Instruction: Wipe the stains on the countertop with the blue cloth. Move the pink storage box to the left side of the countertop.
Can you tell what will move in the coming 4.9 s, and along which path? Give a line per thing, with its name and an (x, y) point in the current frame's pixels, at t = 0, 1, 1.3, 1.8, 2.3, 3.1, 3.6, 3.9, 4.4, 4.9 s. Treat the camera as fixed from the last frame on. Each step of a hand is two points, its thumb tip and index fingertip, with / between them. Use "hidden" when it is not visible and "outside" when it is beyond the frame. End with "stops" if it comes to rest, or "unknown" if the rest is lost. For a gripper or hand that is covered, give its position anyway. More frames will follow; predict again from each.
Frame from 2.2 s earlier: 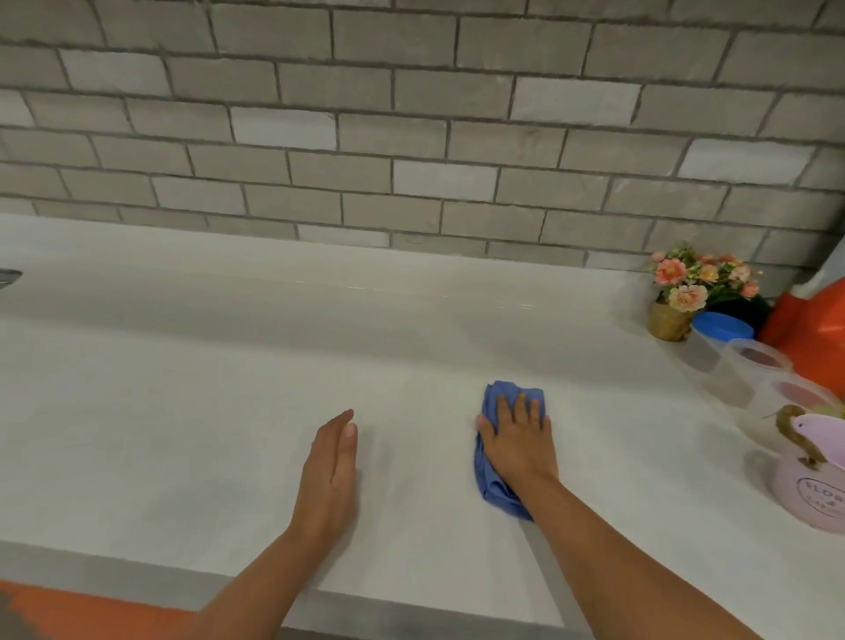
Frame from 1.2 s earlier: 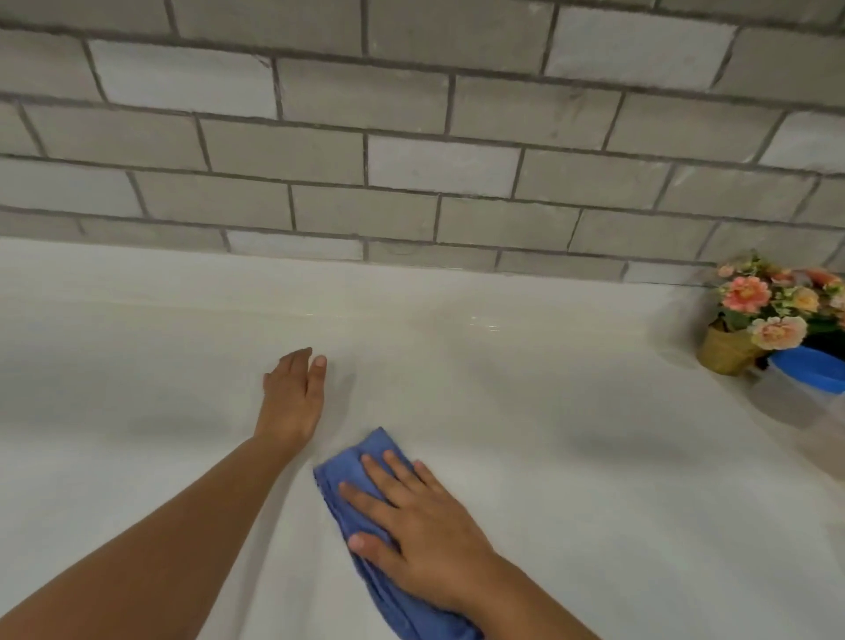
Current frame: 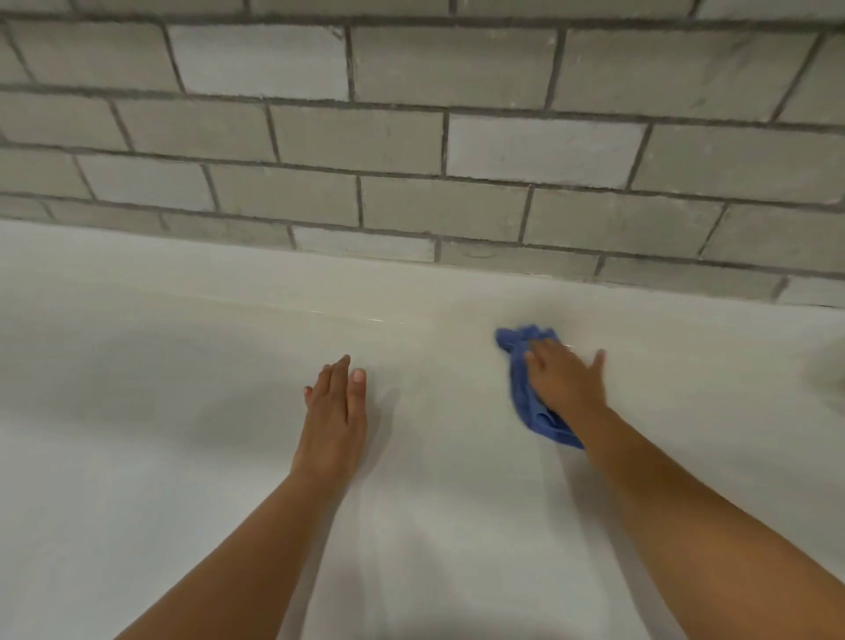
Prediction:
blue cloth: (535, 387) (246, 476) (326, 418) (294, 420) (419, 623) outside outside outside outside outside
left hand: (354, 372)/(348, 353) (124, 330)/(160, 322) (106, 365)/(147, 350) (99, 387)/(137, 371) (54, 391)/(120, 380) outside outside outside outside unknown
right hand: (536, 352)/(531, 337) (174, 441)/(186, 415) (280, 379)/(281, 357) (244, 385)/(255, 365) (342, 591)/(354, 520) outside outside unknown

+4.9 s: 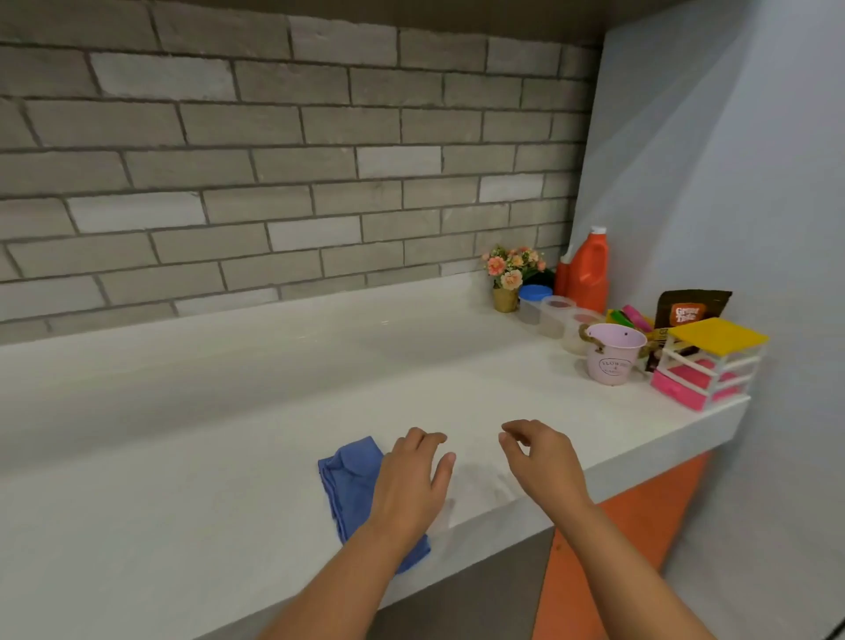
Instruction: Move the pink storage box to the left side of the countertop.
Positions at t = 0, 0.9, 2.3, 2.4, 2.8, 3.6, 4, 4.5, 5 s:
pink storage box with yellow top: (706, 363) (706, 363) (728, 355) (725, 351) (608, 342) (313, 346) (205, 357) (125, 371) (119, 363)
left hand: (451, 445)/(447, 426) (658, 384)/(654, 372) (690, 343)/(700, 341) (681, 340)/(692, 336) (566, 338)/(581, 336) (272, 351)/(290, 344) (161, 363)/(182, 357) (80, 375)/(97, 370) (79, 367)/(86, 362)
right hand: (505, 429)/(503, 418) (724, 388)/(726, 380) (720, 365)/(733, 346) (714, 363)/(729, 340) (603, 350)/(615, 328) (315, 341)/(317, 328) (216, 345)/(207, 346) (123, 347)/(126, 356) (132, 350)/(116, 351)

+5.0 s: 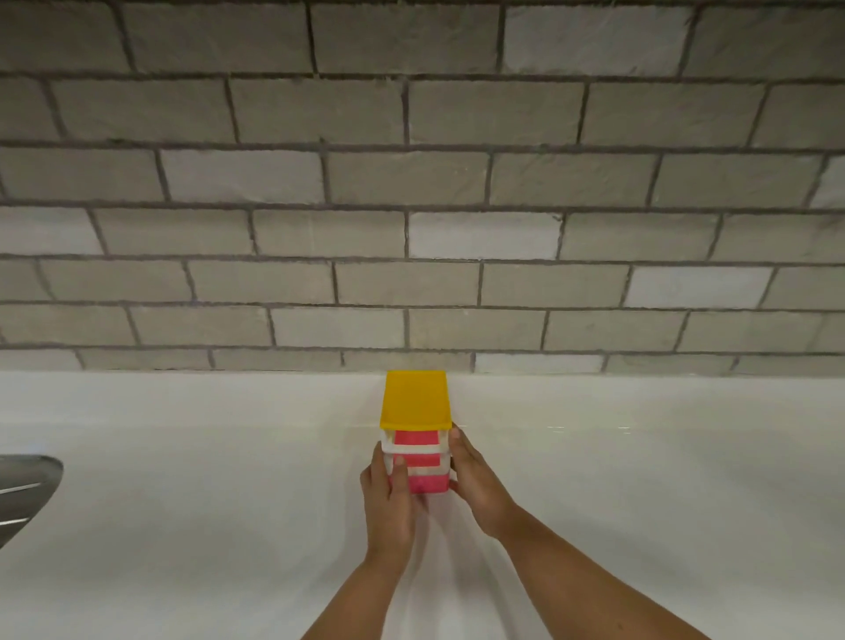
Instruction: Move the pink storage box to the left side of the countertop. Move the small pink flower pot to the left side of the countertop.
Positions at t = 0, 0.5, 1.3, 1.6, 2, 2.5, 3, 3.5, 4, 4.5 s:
left hand: (398, 448)/(394, 432) (395, 447)/(381, 430) (558, 484)/(549, 455) (806, 543)/(797, 508) outside outside outside outside outside outside
right hand: (453, 432)/(428, 424) (446, 427)/(431, 412) (632, 480)/(625, 457) outside outside outside outside outside outside outside

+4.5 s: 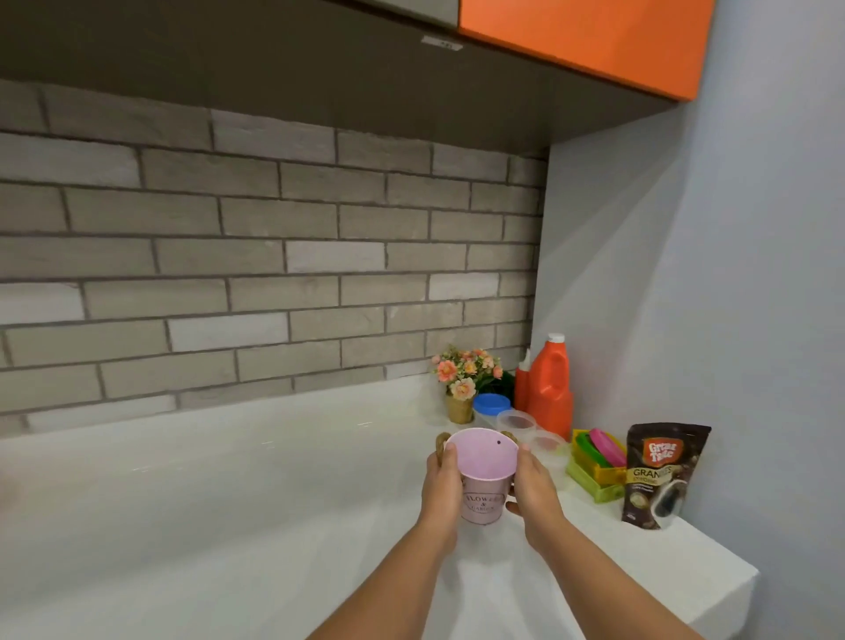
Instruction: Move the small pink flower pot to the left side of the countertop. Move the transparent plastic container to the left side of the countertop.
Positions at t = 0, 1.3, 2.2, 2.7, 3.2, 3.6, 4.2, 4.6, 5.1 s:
small pink flower pot with rope handles: (482, 474) outside outside outside outside outside stops
left hand: (450, 442)/(453, 439) outside outside outside outside outside outside (164, 479)/(185, 480) (392, 461)/(407, 465)
right hand: (524, 445)/(504, 448) outside outside outside outside outside outside (221, 494)/(209, 517) (437, 489)/(425, 509)

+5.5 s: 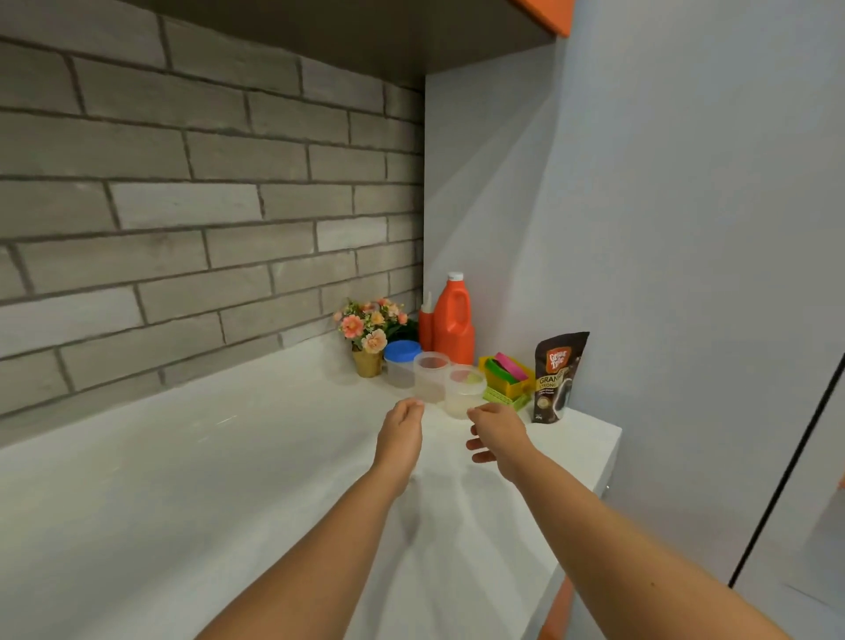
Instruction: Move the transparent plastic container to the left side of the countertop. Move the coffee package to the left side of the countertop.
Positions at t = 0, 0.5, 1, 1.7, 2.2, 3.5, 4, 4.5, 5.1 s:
transparent three-cup container with one blue lid: (432, 376) (432, 376) (432, 376) (380, 400) (133, 513) outside outside outside outside
left hand: (415, 399)/(419, 396) (428, 385)/(418, 380) (421, 390)/(408, 388) (352, 413)/(349, 414) (34, 528)/(56, 540) outside outside outside (33, 528)/(46, 522)
right hand: (471, 410)/(469, 415) (475, 381)/(483, 389) (477, 386)/(472, 391) (447, 398)/(442, 403) (246, 484)/(235, 493) outside outside outside (104, 510)/(101, 519)

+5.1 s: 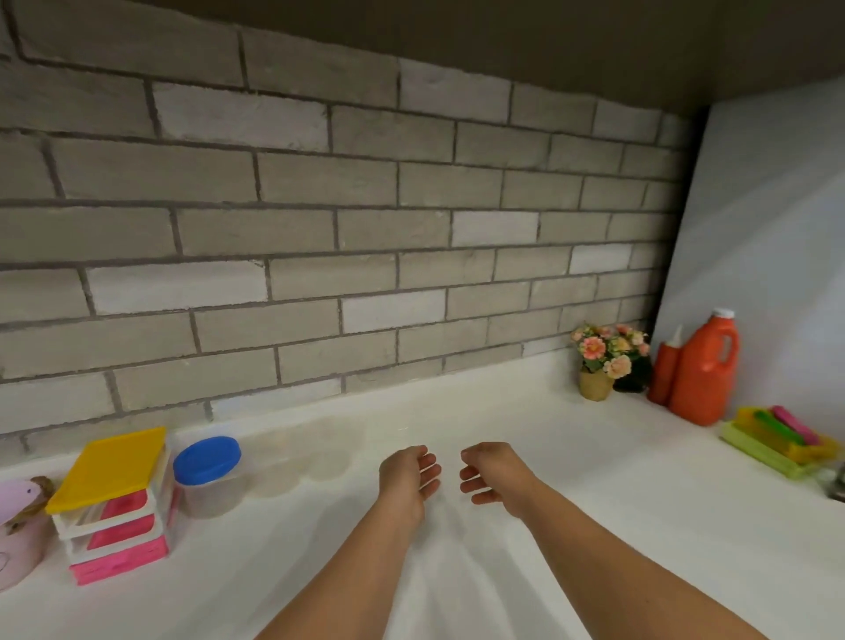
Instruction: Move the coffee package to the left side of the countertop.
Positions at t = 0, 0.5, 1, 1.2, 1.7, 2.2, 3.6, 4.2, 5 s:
brown Great Taste coffee package: (838, 484) (838, 484) (838, 484) (838, 484) (838, 484) (833, 456) (476, 437) (397, 416) (373, 415)
left hand: (421, 455)/(431, 454) (676, 456)/(684, 454) (841, 461)/(839, 462) (836, 447)/outside outside/(834, 421) outside (480, 434)/(458, 431) (431, 426)/(426, 421) (407, 427)/(407, 418)
right hand: (464, 457)/(459, 463) (735, 472)/(722, 473) outside outside outside outside (530, 403)/(529, 420) (441, 393)/(438, 409) (416, 401)/(409, 390)

